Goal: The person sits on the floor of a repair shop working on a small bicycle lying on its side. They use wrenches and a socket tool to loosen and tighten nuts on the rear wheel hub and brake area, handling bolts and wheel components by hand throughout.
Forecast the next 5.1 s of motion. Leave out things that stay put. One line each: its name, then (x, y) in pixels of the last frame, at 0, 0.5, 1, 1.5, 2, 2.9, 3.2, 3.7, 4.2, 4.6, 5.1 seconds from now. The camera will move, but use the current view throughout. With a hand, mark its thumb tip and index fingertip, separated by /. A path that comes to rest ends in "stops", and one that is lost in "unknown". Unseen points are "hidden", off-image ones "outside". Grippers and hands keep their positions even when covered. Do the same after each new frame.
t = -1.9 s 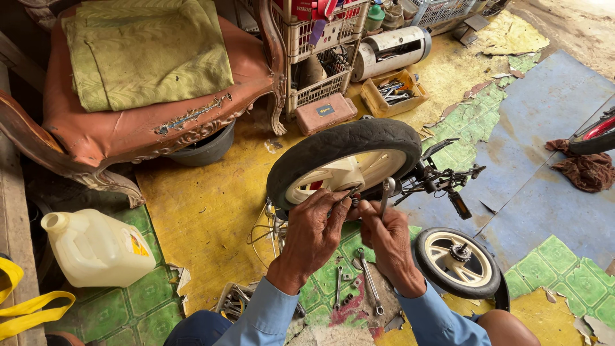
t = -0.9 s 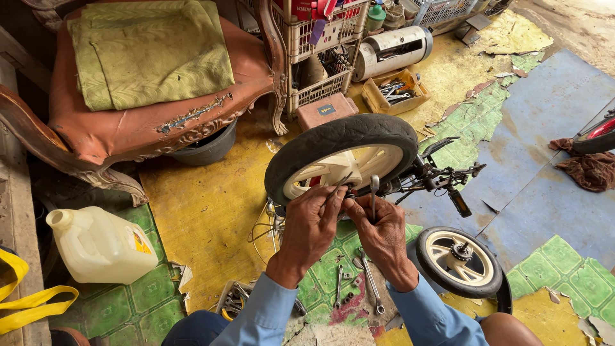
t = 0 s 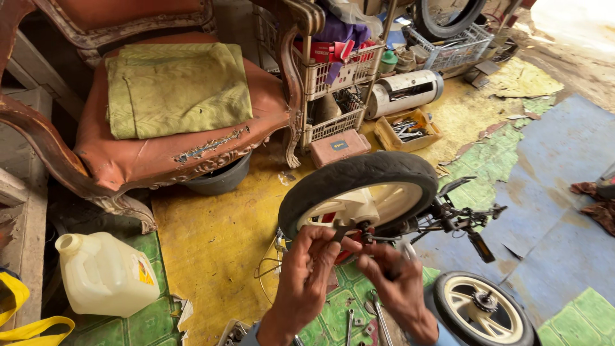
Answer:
silver combination wrench: (408, 255) (389, 278) (397, 243) (386, 246) (389, 242) (387, 241) (387, 240) (387, 241) (379, 246) stops
dark flat open-end spanner: (335, 234) (326, 245) (317, 226) (326, 220) (326, 212) (337, 210) (340, 210) (339, 204) stops
left hand: (334, 246)/(335, 239) (347, 257)/(350, 248) (340, 232)/(340, 222) (345, 226)/(350, 217) (348, 224)/(351, 215) (357, 221)/(357, 210) (359, 219)/(358, 206) (357, 216)/(354, 207) stops
right hand: (358, 260)/(359, 256) (357, 265)/(356, 251) (404, 244)/(398, 245) (395, 250)/(396, 244) (394, 246)/(396, 237) (392, 245)/(392, 235) (391, 244)/(391, 235) (394, 245)/(395, 235) (380, 250)/(378, 249) (377, 253)/(373, 247) (382, 250)/(380, 244)

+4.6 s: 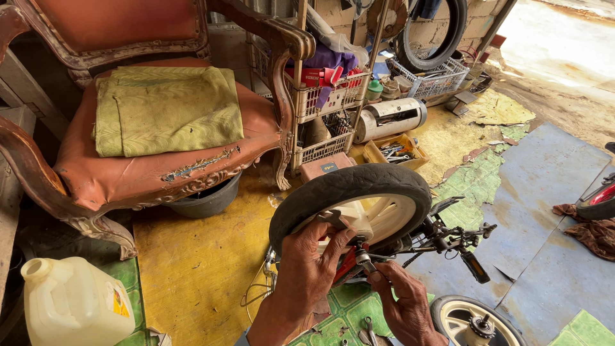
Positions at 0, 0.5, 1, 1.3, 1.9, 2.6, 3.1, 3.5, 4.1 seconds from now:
silver combination wrench: (373, 270) (375, 267) (375, 266) (369, 268) (366, 267) (379, 264) (387, 258) stops
dark flat open-end spanner: (331, 220) (332, 222) (331, 223) (326, 223) (321, 228) (325, 225) (335, 223) (338, 221) (351, 225)
left hand: (351, 233)/(347, 228) (352, 234)/(349, 224) (351, 234)/(348, 225) (349, 235)/(347, 226) (344, 236)/(344, 229) (347, 237)/(346, 228) (353, 234)/(350, 224) (356, 233)/(353, 224) (360, 236)/(361, 230)
right hand: (373, 275)/(369, 268) (378, 272)/(376, 265) (378, 271)/(375, 265) (371, 272)/(366, 271) (367, 275)/(362, 274) (381, 271)/(379, 264) (396, 263)/(393, 251) stops

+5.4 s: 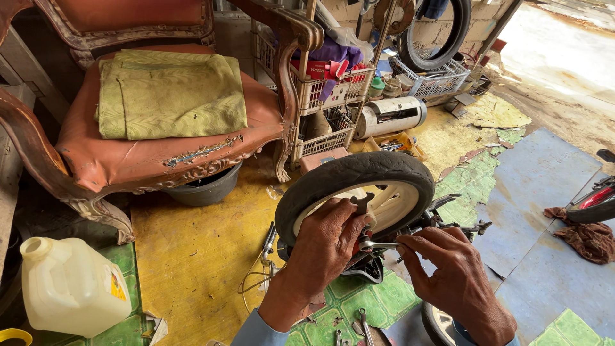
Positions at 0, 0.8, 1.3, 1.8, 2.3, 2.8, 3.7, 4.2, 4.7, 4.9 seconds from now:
silver combination wrench: (392, 246) (390, 247) (390, 247) (383, 253) (383, 251) (386, 258) (397, 236) (395, 238) (390, 245) (386, 251)
right hand: (403, 250)/(396, 236) (402, 251)/(396, 237) (400, 254)/(395, 239) (383, 261)/(379, 256) (390, 261)/(381, 247) (394, 262)/(389, 252) (419, 246)/(397, 231) (409, 248)/(402, 238) (398, 250)/(394, 241) (386, 257)/(381, 249)

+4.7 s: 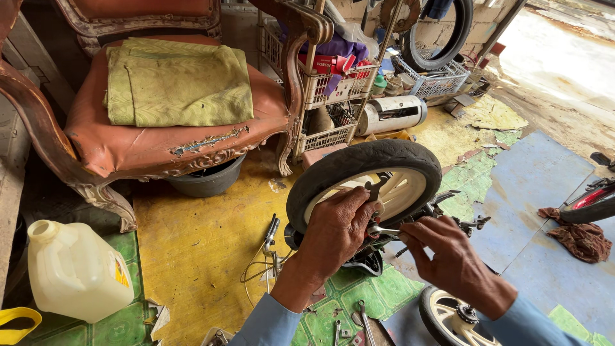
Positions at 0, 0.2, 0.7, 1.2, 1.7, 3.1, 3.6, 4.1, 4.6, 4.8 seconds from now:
silver combination wrench: (395, 234) (390, 240) (390, 242) (401, 234) (392, 224) (383, 240) (382, 246) (398, 235) (383, 227) (372, 217)
right hand: (403, 239)/(399, 230) (390, 246)/(386, 238) (391, 249)/(382, 236) (421, 243)/(412, 231) (418, 237)/(410, 225) (379, 242)/(375, 243) (380, 249)/(374, 244) (410, 242)/(405, 237) (406, 235)/(406, 226) (394, 234)/(406, 230)

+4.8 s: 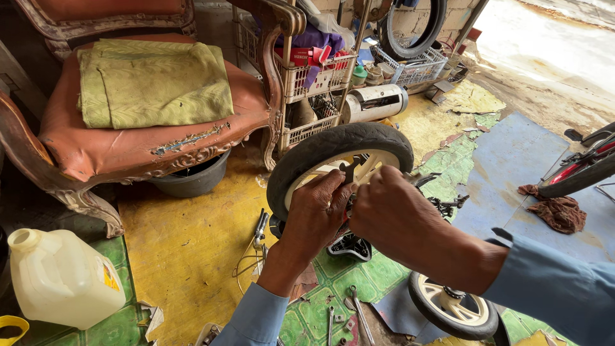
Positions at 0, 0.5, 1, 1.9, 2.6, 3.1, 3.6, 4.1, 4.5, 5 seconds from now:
silver combination wrench: (353, 201) (364, 206) (372, 216) (380, 221) (353, 203) (362, 208) (378, 206) stops
right hand: (374, 215)/(385, 210) (387, 210)/(386, 203) (371, 218)/(369, 215) (385, 227)/(381, 222) (377, 217)/(387, 214) (387, 208)/(386, 203) (397, 213)/(390, 207) stops

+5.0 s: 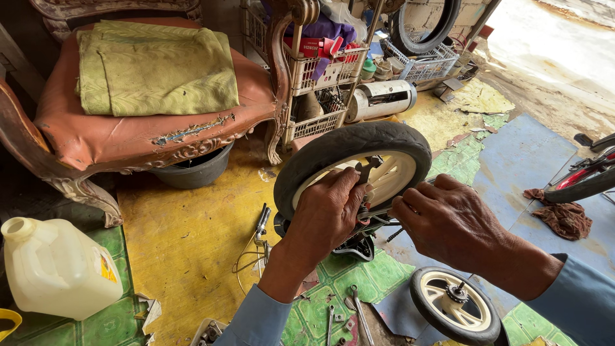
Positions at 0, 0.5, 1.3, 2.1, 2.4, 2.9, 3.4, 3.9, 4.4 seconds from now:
silver combination wrench: (388, 210) (390, 210) (389, 211) (391, 210) (390, 212) (391, 212) (382, 225) (372, 238) (391, 213)
right hand: (408, 219)/(403, 213) (411, 220)/(407, 215) (403, 219)/(400, 213) (404, 219)/(403, 212) (401, 219)/(399, 211) (399, 219)/(399, 212) (380, 227)/(377, 226) (373, 239)/(368, 233) (410, 221)/(408, 218)

